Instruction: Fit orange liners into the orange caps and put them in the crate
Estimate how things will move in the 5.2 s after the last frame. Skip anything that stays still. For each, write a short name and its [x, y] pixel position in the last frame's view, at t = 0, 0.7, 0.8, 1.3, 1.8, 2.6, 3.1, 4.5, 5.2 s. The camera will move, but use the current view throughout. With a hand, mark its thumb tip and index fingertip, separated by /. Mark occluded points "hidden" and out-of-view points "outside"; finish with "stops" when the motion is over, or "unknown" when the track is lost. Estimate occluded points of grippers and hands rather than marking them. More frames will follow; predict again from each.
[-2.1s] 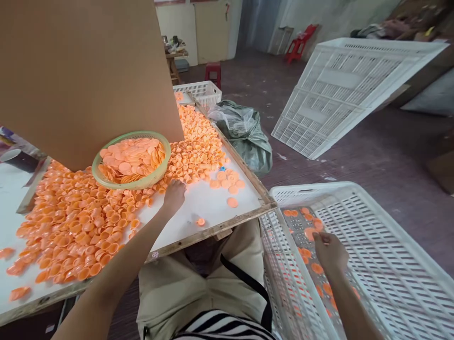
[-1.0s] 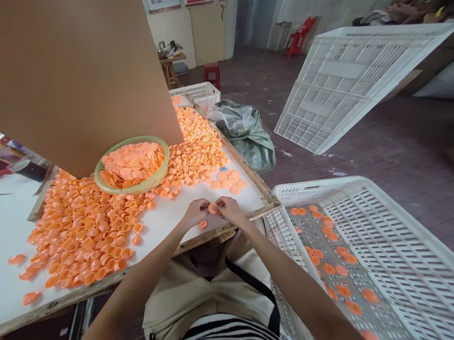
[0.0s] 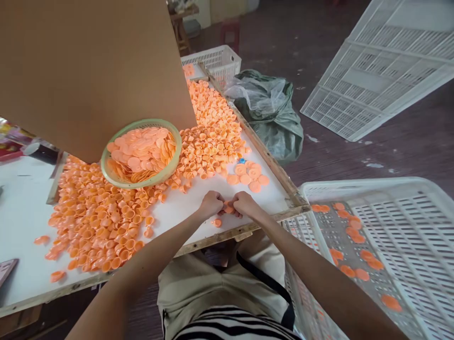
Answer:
orange liner disc: [228, 207] [341, 237] [335, 240] hidden hidden hidden hidden hidden hidden
orange cap: [228, 210] [340, 239] [335, 242] hidden hidden hidden hidden hidden hidden
left hand: [226, 207]/[225, 205] [182, 193]/[182, 189] [185, 195]/[186, 191] [207, 205]/[215, 203] [216, 208]/[219, 203] [221, 198]/[215, 199] [219, 200]/[216, 196] [221, 195]/[216, 197] [224, 197]/[218, 194]
right hand: [226, 205]/[230, 206] [347, 236]/[349, 242] [347, 236]/[346, 240] [246, 181]/[247, 176] [223, 202]/[222, 201] [221, 197]/[223, 198] stops

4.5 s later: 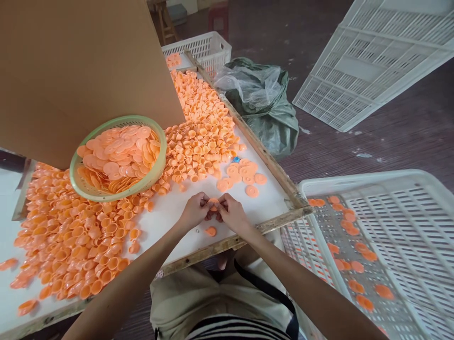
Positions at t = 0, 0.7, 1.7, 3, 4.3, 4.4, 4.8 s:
orange liner disc: [251, 191] [251, 191] [251, 191] [253, 191] [217, 218] stops
orange cap: [211, 231] [211, 231] [211, 231] [211, 231] [218, 220] stops
left hand: [215, 202]/[209, 205] [218, 204]/[211, 201] [214, 203]/[210, 201] [198, 215]/[201, 205] [215, 218]/[217, 221] stops
right hand: [216, 203]/[218, 205] [216, 206]/[217, 202] [216, 204]/[217, 201] [253, 193]/[257, 191] [218, 216]/[224, 219] stops

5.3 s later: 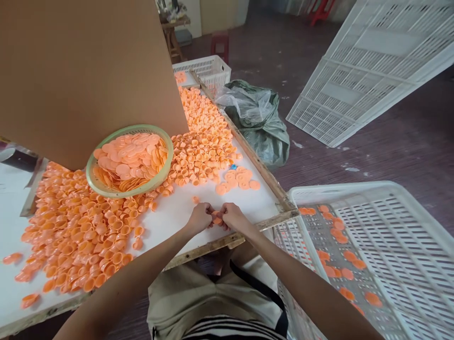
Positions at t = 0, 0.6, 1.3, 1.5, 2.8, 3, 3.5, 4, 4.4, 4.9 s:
orange liner disc: [217, 216] [325, 249] hidden hidden hidden hidden hidden hidden hidden hidden
orange cap: [217, 220] [323, 248] hidden hidden hidden hidden hidden hidden hidden hidden
orange liner disc: hidden hidden [218, 215] [213, 215] [213, 210] [212, 211] [328, 222] hidden hidden hidden
orange cap: [196, 199] [196, 199] [200, 206] [211, 216] [213, 214] [212, 215] [328, 224] hidden hidden hidden
left hand: [215, 218]/[214, 216] [223, 196]/[221, 190] [200, 208]/[202, 205] [210, 218]/[216, 214] [215, 212]/[211, 210] [212, 212]/[211, 209] [135, 220]/[131, 212] [147, 223]/[137, 211] [193, 230]/[195, 213] [192, 218]/[195, 213]
right hand: [216, 215]/[220, 215] [330, 237]/[330, 238] [222, 212]/[218, 212] [215, 212]/[214, 213] [213, 211]/[216, 213] [212, 212]/[216, 212] [330, 226]/[331, 232] unknown

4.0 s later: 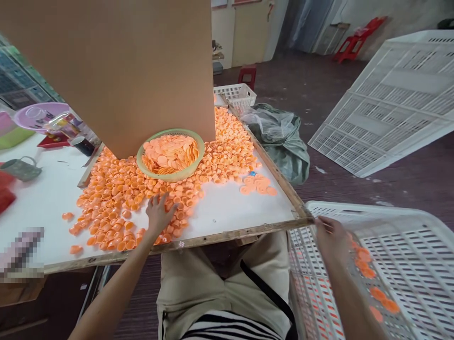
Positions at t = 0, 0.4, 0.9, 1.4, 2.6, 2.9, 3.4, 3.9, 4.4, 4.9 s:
left hand: [175, 203]/[168, 193] [214, 214]/[218, 200] [214, 204]/[216, 202] [214, 201]/[216, 203] [217, 214]/[220, 212] [224, 215]/[223, 213] [214, 213]/[218, 212] [222, 211]/[222, 211] [222, 197]/[224, 193] [215, 203]/[223, 200]

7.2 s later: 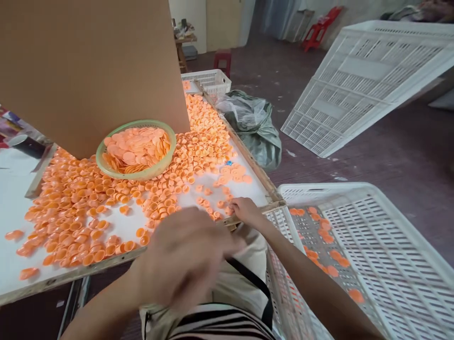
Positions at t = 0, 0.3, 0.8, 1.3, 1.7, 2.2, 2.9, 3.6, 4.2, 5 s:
left hand: [212, 235]/[225, 230] [212, 220]/[216, 222] [197, 206]/[201, 207] [182, 214]/[187, 212] [175, 212]/[180, 211] [173, 212]/[179, 211] [151, 226]/[155, 222] [149, 223]/[152, 224] [153, 220]/[153, 221] [157, 220]/[159, 218]
right hand: [232, 208]/[233, 213] [229, 206]/[229, 208] [209, 213]/[209, 214] [211, 214]/[210, 220] [202, 211]/[202, 212] [195, 218]/[197, 222] [182, 234]/[186, 231] [168, 233]/[169, 227] [167, 232]/[167, 226] [171, 213]/[172, 212]

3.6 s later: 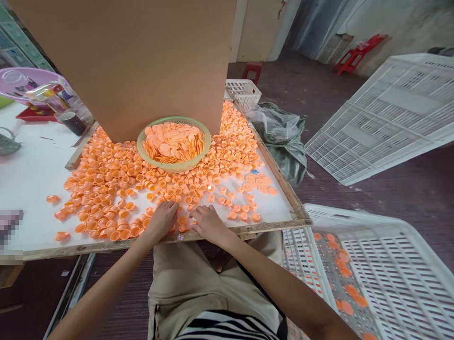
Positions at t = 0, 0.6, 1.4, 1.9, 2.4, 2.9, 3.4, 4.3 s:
left hand: [174, 212]/[177, 214] [179, 210]/[179, 211] [183, 211]/[184, 209] [184, 212]/[184, 212] [188, 211]/[191, 207] [194, 197]/[194, 194] [193, 200]/[196, 198] [198, 196]/[200, 195]
right hand: [193, 226]/[193, 220] [192, 224]/[193, 219] [198, 207]/[198, 207] [188, 205]/[190, 205] [197, 197]/[197, 198] [214, 189]/[214, 187] [215, 190]/[215, 196] [213, 187]/[212, 191]

